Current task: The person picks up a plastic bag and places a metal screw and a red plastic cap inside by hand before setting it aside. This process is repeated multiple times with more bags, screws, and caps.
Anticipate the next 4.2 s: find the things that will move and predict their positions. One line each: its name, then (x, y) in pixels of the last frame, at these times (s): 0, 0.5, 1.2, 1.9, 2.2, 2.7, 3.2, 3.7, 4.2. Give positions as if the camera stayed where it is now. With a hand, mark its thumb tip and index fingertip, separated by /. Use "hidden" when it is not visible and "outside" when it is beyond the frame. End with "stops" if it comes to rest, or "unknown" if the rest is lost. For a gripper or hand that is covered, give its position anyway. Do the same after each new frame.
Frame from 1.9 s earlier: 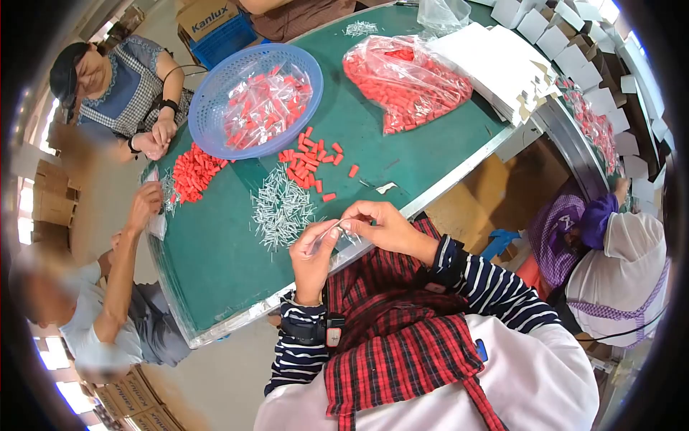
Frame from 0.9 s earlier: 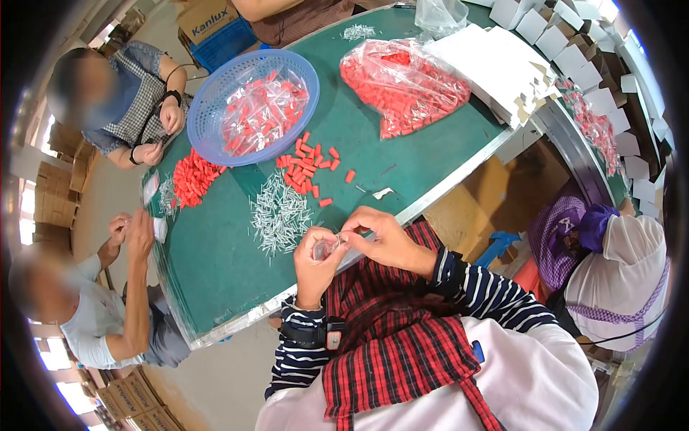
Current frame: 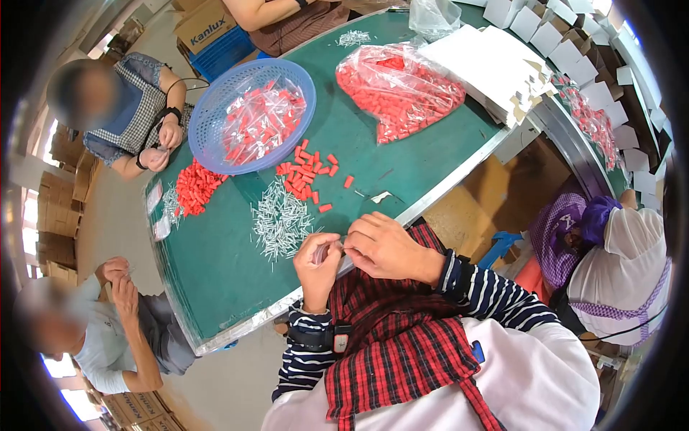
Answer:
small clear plastic bag: (329, 249) (326, 250) (334, 250) (337, 270) (329, 273) (299, 267) (304, 262) (313, 252) (309, 255)
metal screw: hidden hidden hidden hidden hidden hidden hidden (316, 240) (310, 252)
left hand: (337, 244)/(335, 237) (336, 243)/(333, 245) (343, 250)/(339, 243) (359, 277)/(337, 249) (348, 282)/(328, 258) (316, 270)/(294, 257) (322, 265)/(300, 251) (331, 255)/(309, 241) (329, 256)/(308, 241)
right hand: (351, 251)/(353, 245) (359, 249)/(344, 241) (355, 252)/(348, 245) (358, 273)/(351, 268) (351, 275)/(340, 274) (327, 241)/(317, 238) (331, 233)/(329, 224) (321, 244)/(321, 239) (317, 257)/(314, 251)

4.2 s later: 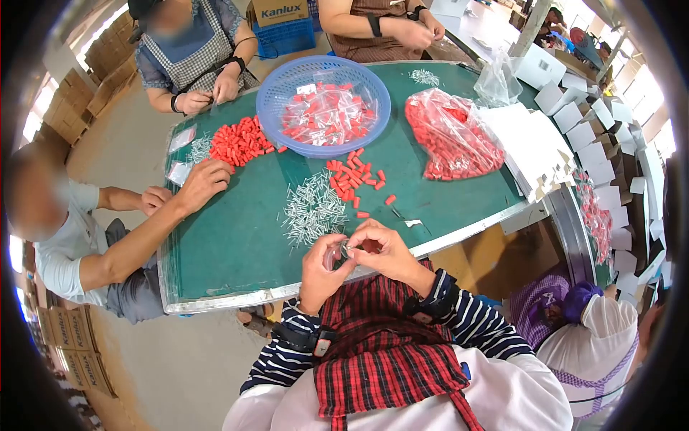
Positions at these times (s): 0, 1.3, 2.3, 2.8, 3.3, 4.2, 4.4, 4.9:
small clear plastic bag: (340, 251) (326, 247) (343, 252) (341, 253) (340, 252) (338, 254) stops
red plastic cap: (390, 199) (390, 199) (390, 199) (389, 201) (375, 217) (343, 252) stops
red plastic cap: (363, 214) (363, 214) (363, 214) (363, 214) (363, 215) (342, 253) stops
left hand: (355, 259)/(342, 238) (320, 244)/(312, 231) (358, 261)/(344, 240) (360, 261)/(342, 243) (360, 260)/(339, 244) (354, 257)/(337, 241) (356, 257)/(337, 241) (349, 256)/(328, 253)
right hand: (350, 255)/(349, 248) (351, 247)/(348, 238) (363, 247)/(364, 239) (392, 206)/(388, 198) (364, 219)/(364, 210) (355, 259)/(345, 242) (355, 259)/(344, 246) (353, 263)/(346, 252)

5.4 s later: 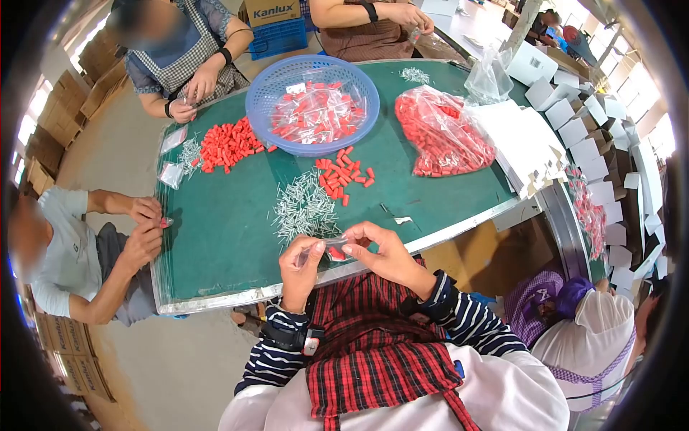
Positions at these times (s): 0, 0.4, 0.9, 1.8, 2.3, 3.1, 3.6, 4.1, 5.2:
left hand: (322, 244)/(323, 246) (329, 248)/(325, 244) (330, 249)/(329, 247) (324, 245)/(328, 245) (332, 248)/(332, 244) (329, 253)/(329, 250) (342, 258)/(329, 261) (347, 261)/(333, 262) (335, 256)/(336, 250)
right hand: (346, 248)/(344, 241) (345, 245)/(343, 240) (342, 245)/(342, 241) (330, 250)/(323, 237) (349, 239)/(345, 236) (348, 253)/(345, 238) (353, 253)/(351, 238) (352, 248)/(351, 242) (345, 261)/(348, 256)

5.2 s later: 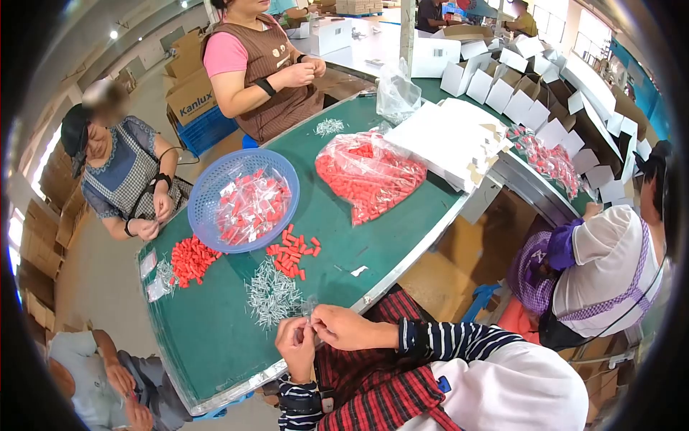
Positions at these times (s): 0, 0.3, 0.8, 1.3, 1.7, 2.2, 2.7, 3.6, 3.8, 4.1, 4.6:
small clear plastic bag: (308, 310) (307, 308) (304, 318) (305, 325) (313, 321) (312, 326) (280, 331) (289, 330) (293, 325) (299, 321) (301, 321)
metal screw: hidden hidden hidden hidden hidden hidden hidden hidden (323, 301) (307, 310) (298, 319)
left hand: (308, 326)/(306, 321) (305, 322)/(299, 322) (308, 324)/(306, 323) (309, 328)/(307, 330) (327, 329)/(307, 307) (324, 330)/(305, 312) (292, 325)/(271, 320) (304, 325)/(280, 315) (311, 324)/(286, 312) (315, 324)/(292, 310) (314, 322)/(295, 310)
right hand: (317, 328)/(317, 322) (317, 328)/(316, 322) (317, 329)/(315, 318) (327, 326)/(314, 321) (337, 327)/(319, 318) (336, 333)/(315, 325) (314, 307)/(310, 301) (331, 300)/(327, 295) (332, 301)/(329, 296) (313, 316)/(312, 310) (308, 317)/(303, 314)

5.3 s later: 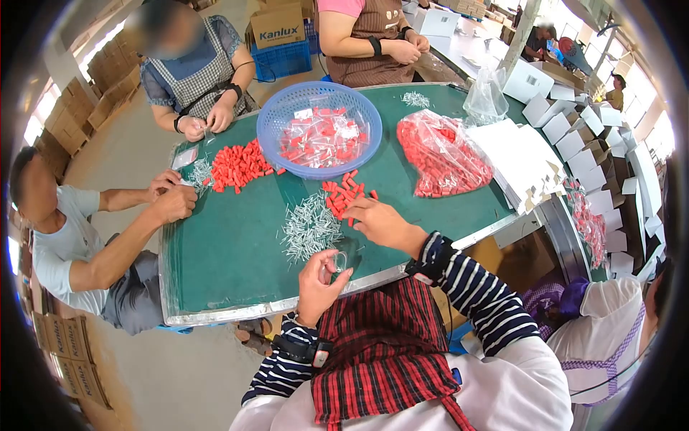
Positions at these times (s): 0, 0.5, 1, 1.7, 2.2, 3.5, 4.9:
red plastic cap: (350, 221) hidden hidden hidden (342, 268) (357, 273) hidden
left hand: (350, 272)/(336, 252) (344, 274)/(333, 255) (346, 273)/(335, 252) (350, 270)/(337, 248) (348, 270)/(332, 260) (345, 269)/(343, 264) (337, 263)/(332, 272)
right hand: (356, 226)/(348, 217) (348, 233)/(346, 224) (362, 246)/(358, 239) (358, 268)/(341, 255) (351, 280)/(346, 263) (358, 264)/(357, 263) (341, 278)/(335, 264)

